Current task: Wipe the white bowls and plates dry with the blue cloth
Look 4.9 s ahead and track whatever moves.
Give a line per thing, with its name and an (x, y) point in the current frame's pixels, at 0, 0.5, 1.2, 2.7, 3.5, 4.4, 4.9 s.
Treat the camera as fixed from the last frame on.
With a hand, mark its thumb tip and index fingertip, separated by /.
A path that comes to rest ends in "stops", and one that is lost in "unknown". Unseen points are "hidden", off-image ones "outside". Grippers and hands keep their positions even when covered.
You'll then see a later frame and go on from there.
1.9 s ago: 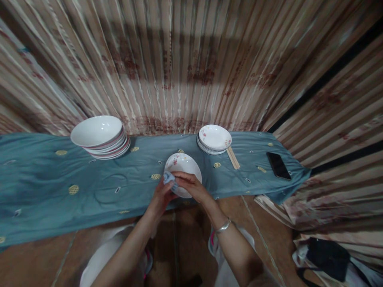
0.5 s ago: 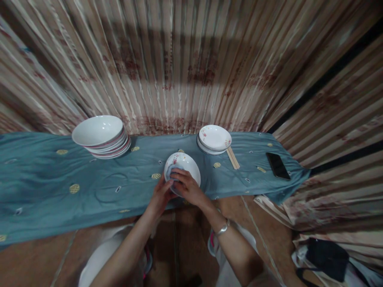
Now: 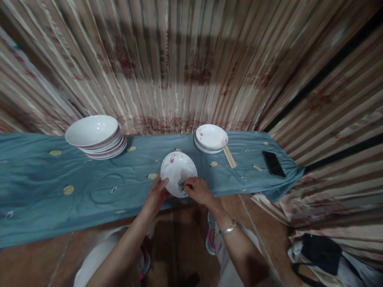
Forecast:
white plate with pink flowers: (178, 174) (179, 174) (179, 174) (171, 175) (178, 163) (174, 169) (170, 168)
blue cloth: (183, 186) (186, 169) (165, 171) (199, 175) (178, 164) (190, 161) (184, 167)
left hand: (170, 179)/(168, 168) (171, 179)/(168, 168) (170, 179)/(167, 168) (175, 197)/(175, 188) (170, 165)/(170, 166) (159, 165)/(162, 166) (154, 165)/(159, 164)
right hand: (186, 186)/(182, 191) (187, 171)/(182, 168) (168, 170)/(162, 165) (204, 171)/(197, 171) (185, 173)/(178, 161) (190, 164)/(191, 153) (172, 183)/(177, 167)

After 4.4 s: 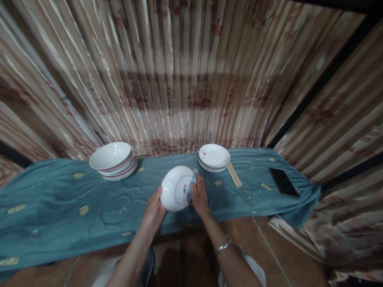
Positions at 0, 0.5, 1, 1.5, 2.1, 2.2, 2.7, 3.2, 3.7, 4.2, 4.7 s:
blue cloth: (194, 180) (187, 187) (185, 180) (190, 179) (189, 190) (188, 192) (182, 201) (174, 192) (187, 179) (197, 174) (199, 194)
left hand: (164, 185)/(167, 186) (160, 185)/(165, 184) (166, 186)/(169, 185) (166, 185)/(169, 185) (159, 187)/(165, 183) (159, 188)/(164, 183) (159, 187)/(165, 183) (165, 188)/(168, 186) (168, 187)/(172, 188) (170, 190)/(171, 191) (165, 187)/(169, 187)
right hand: (194, 183)/(195, 173) (177, 203)/(181, 187) (176, 198)/(177, 180) (189, 185)/(190, 173) (186, 198)/(190, 187) (185, 202)/(189, 189) (172, 226)/(176, 204) (168, 215)/(163, 199) (177, 196)/(174, 181) (198, 180)/(197, 170) (200, 184)/(197, 179)

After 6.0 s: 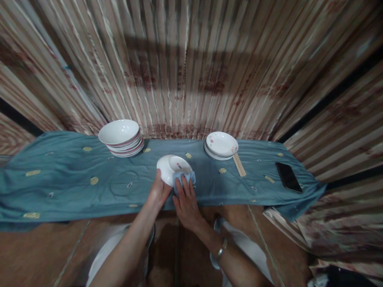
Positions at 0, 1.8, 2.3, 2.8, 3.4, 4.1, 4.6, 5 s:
white plate with pink flowers: (174, 170) (194, 175) (201, 175) (184, 171) (171, 168) (170, 166) (176, 173) (181, 182)
blue cloth: (184, 179) (201, 162) (209, 157) (197, 169) (182, 183) (179, 180) (192, 169) (184, 172)
left hand: (160, 169)/(166, 165) (192, 184)/(193, 188) (198, 188)/(199, 190) (177, 171)/(183, 170) (160, 166)/(166, 162) (156, 167)/(162, 161) (161, 171)/(167, 167) (169, 175)/(175, 175)
right hand: (176, 196)/(177, 179) (197, 178)/(196, 162) (214, 160)/(207, 155) unknown

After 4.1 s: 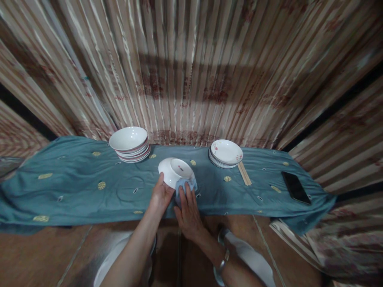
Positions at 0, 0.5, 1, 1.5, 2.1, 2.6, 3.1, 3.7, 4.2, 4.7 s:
white plate with pink flowers: (177, 173) (182, 180) (187, 190) (188, 186) (194, 191) (195, 190) (190, 178) (194, 180) (201, 183) (212, 181)
blue cloth: (186, 187) (198, 176) (190, 179) (202, 181) (194, 163) (206, 182) (196, 202) (203, 206) (209, 211) (216, 210)
left hand: (163, 173)/(168, 168) (168, 178)/(174, 173) (175, 182)/(181, 181) (178, 178)/(182, 179) (193, 188)/(194, 184) (192, 187)/(193, 183) (195, 187)/(194, 186) (199, 202)/(206, 193) (203, 203)/(211, 195) (198, 186)/(193, 175)
right hand: (177, 206)/(181, 188) (199, 181)/(199, 171) (189, 191)/(184, 180) (202, 188)/(195, 183) (192, 174)/(184, 168) (209, 175)/(201, 175) (203, 191)/(192, 188) (201, 192)/(199, 189) (210, 194)/(206, 199) (224, 192)/(219, 198)

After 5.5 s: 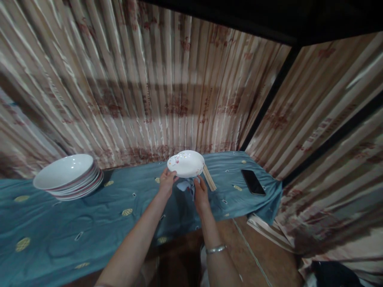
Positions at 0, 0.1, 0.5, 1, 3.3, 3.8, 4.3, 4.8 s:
blue cloth: (186, 186) (186, 185) (186, 185) (182, 186) (82, 188) (149, 206) (163, 201) (161, 213)
white bowl: (64, 172) (64, 172) (64, 172) (64, 172) (51, 173) (126, 185) (154, 201) (159, 205)
left hand: (176, 171)/(172, 165) (177, 170)/(173, 165) (179, 168)/(177, 163) (180, 166)/(177, 161) (45, 187)/(13, 176) (119, 199)/(104, 189) (145, 212)/(139, 196) (146, 214)/(141, 198)
right hand: (195, 177)/(194, 173) (195, 177)/(196, 172) (194, 177)/(197, 171) (188, 179)/(195, 172) (79, 176)/(86, 166) (149, 194)/(150, 186) (158, 208)/(161, 191) (163, 216)/(158, 217)

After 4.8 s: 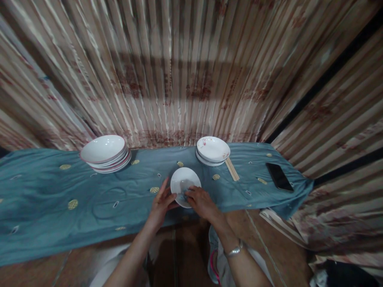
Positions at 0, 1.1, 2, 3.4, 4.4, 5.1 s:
blue cloth: (186, 194) (187, 183) (180, 181) (180, 177) (186, 197) (181, 178)
left hand: (175, 193)/(167, 178) (179, 192)/(173, 177) (180, 192)/(173, 177) (182, 191)/(176, 176) stops
right hand: (188, 197)/(183, 197) (193, 185)/(186, 184) (185, 181)/(179, 176) (183, 182)/(180, 169) (192, 193)/(189, 196) (184, 183)/(180, 173)

